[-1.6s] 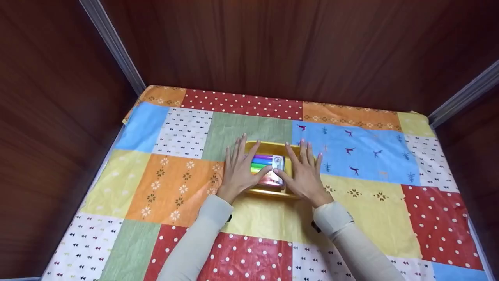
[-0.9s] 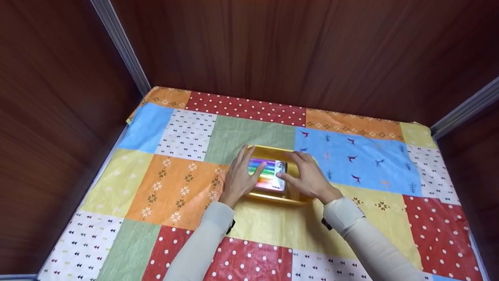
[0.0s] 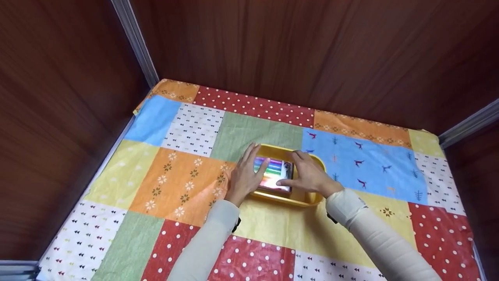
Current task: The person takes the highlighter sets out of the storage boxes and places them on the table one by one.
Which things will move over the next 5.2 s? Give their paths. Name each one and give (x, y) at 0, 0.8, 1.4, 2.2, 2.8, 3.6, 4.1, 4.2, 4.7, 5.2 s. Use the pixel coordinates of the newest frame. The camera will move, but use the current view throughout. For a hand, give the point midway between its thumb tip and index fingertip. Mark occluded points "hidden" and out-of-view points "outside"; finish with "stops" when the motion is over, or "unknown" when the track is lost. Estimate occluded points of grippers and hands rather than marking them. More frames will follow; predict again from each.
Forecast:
clear pack of neon rainbow highlighters: (273, 174) (273, 173) (272, 174) (271, 173) (278, 173) (295, 169) (303, 162) (304, 162) (315, 163) (330, 167)
left hand: (269, 149) (268, 150) (266, 148) (261, 149) (260, 147) (259, 151) stops
right hand: (286, 165) (287, 175) (287, 175) (288, 174) (295, 175) (314, 174) (321, 170) (321, 170) (331, 174) (344, 178)

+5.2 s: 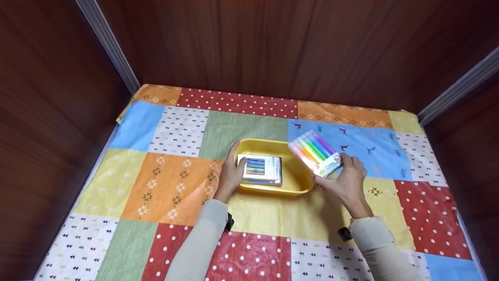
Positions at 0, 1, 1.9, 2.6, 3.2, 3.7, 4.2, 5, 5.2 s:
clear pack of neon rainbow highlighters: (315, 154) (337, 161) (330, 170) (323, 165) (318, 163) stops
right hand: (330, 163) (347, 175) (338, 188) (331, 189) (337, 175) (320, 164) (300, 158) (274, 160) (272, 160)

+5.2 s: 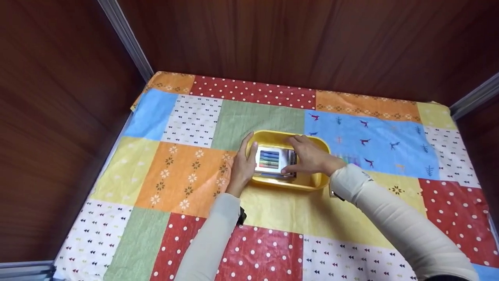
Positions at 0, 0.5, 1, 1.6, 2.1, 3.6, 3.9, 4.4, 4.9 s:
white box of highlighters: (271, 160) (271, 160) (271, 160) (276, 161) (281, 162) (320, 150) (331, 151) (349, 155) (364, 160)
right hand: (286, 154) (283, 158) (286, 159) (291, 160) (296, 163) (335, 158) (344, 162) (361, 166) (375, 172)

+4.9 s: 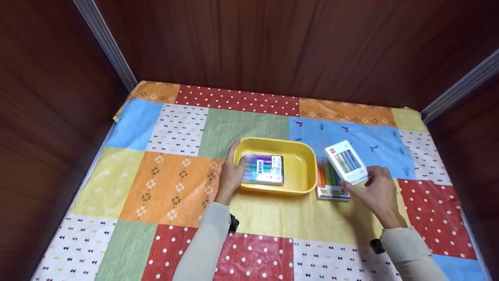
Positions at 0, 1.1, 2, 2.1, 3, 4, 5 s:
white box of highlighters: (347, 163) (368, 178) (363, 181) stops
right hand: (357, 174) (376, 190) (369, 194) (368, 194) (362, 167) (319, 159) (291, 155)

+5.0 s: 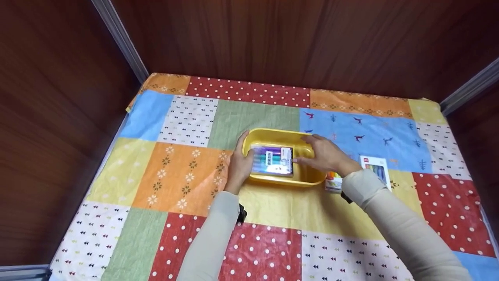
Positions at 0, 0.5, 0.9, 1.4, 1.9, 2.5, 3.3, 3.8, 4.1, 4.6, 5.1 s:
clear pack of purple and teal highlighters with barcode: (271, 160) (271, 160) (271, 160) (270, 160) (270, 160) (272, 160) (282, 154) (292, 150) (298, 149) (317, 146) (340, 149)
right hand: (301, 146) (290, 149) (285, 151) (282, 158) (284, 161) (288, 160) (300, 155) (310, 154) (316, 154) (334, 153) (353, 157)

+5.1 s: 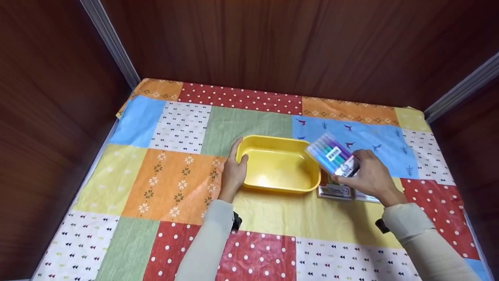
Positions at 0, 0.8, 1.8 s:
clear pack of purple and teal highlighters with barcode: (332, 155) (365, 156) (399, 179)
right hand: (345, 163) (372, 169) (406, 196)

